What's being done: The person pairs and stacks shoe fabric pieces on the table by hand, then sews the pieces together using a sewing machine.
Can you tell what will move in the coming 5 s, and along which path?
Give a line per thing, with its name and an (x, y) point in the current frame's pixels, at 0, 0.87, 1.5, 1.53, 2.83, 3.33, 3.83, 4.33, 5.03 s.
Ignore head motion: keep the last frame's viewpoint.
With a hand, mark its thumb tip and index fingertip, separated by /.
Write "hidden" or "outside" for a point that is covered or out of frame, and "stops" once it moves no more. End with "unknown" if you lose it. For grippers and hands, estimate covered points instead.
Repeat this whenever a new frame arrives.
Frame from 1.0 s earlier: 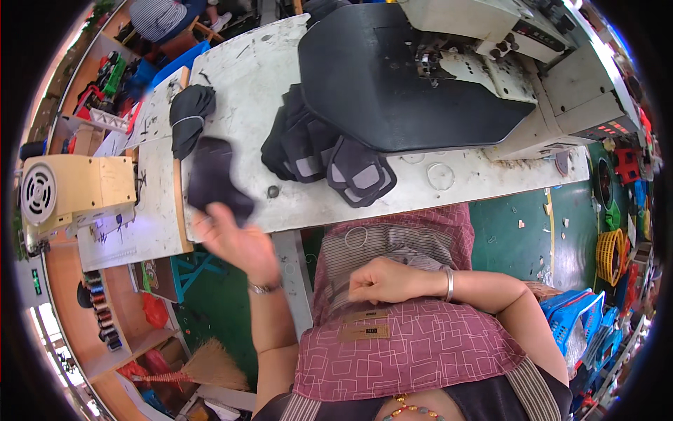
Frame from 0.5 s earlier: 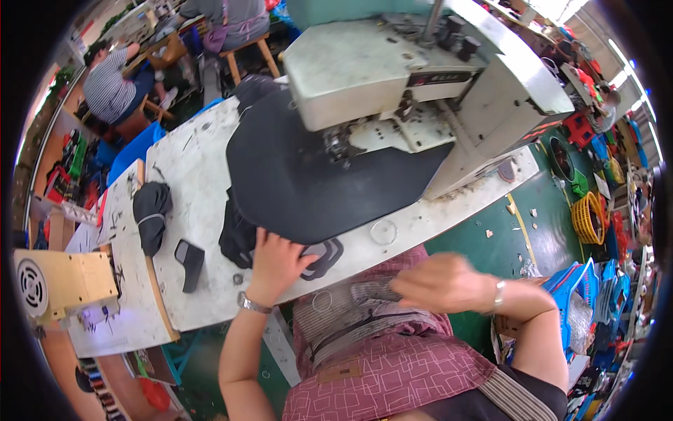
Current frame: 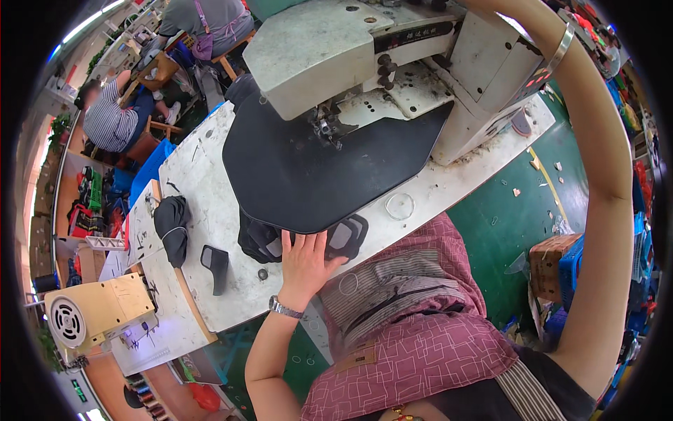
black fabric shoe piece with gray patch: (332, 236) (359, 281) (319, 144) (319, 143) (298, 126) (280, 127) (269, 126) (265, 125) (276, 126)
left hand: (341, 254)/(324, 223) (356, 294)/(361, 288) (311, 208)/(332, 161) (308, 209)/(331, 160) (324, 190)/(306, 143) (317, 176)/(297, 137) (303, 159)/(296, 127) (300, 150)/(295, 125) (302, 169)/(303, 143)
right hand: outside (420, 274)/(406, 271) (400, 176)/(390, 163) (399, 175)/(389, 161) (396, 165)/(375, 148) (387, 170)/(365, 154) (377, 171)/(355, 160) (364, 175)/(345, 162) (357, 178)/(339, 157)

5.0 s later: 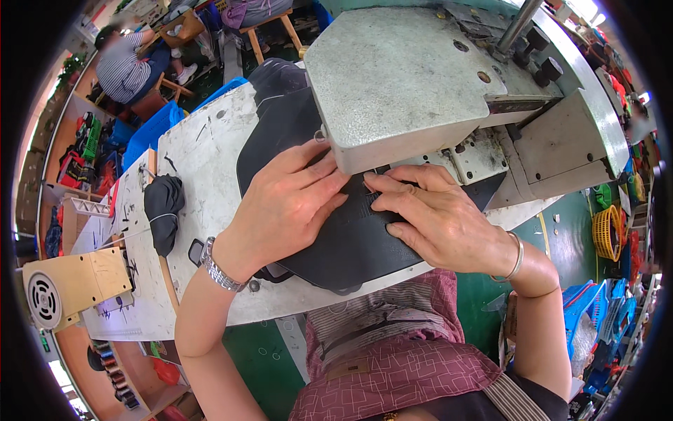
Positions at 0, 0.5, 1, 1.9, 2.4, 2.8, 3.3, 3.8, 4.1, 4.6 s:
black fabric shoe piece with gray patch: (352, 189) (355, 202) (338, 201) (351, 205) (338, 188) (310, 159) (283, 152) (242, 288) (274, 296) (225, 283)
left hand: (336, 203)/(346, 175) (349, 240)/(351, 192) (338, 218)/(350, 183) (364, 248)/(348, 178) (352, 216)/(351, 169) (337, 194)/(334, 160) (324, 187)/(309, 138) (234, 313)/(234, 273) (219, 320)/(260, 276) (213, 290)/(215, 270)
right hand: (396, 231)/(385, 205) (401, 230)/(393, 204) (397, 229)/(394, 211) (396, 231)/(393, 205) (399, 233)/(404, 223) (397, 236)/(397, 219) (404, 230)/(408, 218) (340, 323)/(325, 303) (339, 321)/(334, 324) (365, 356)/(364, 359)

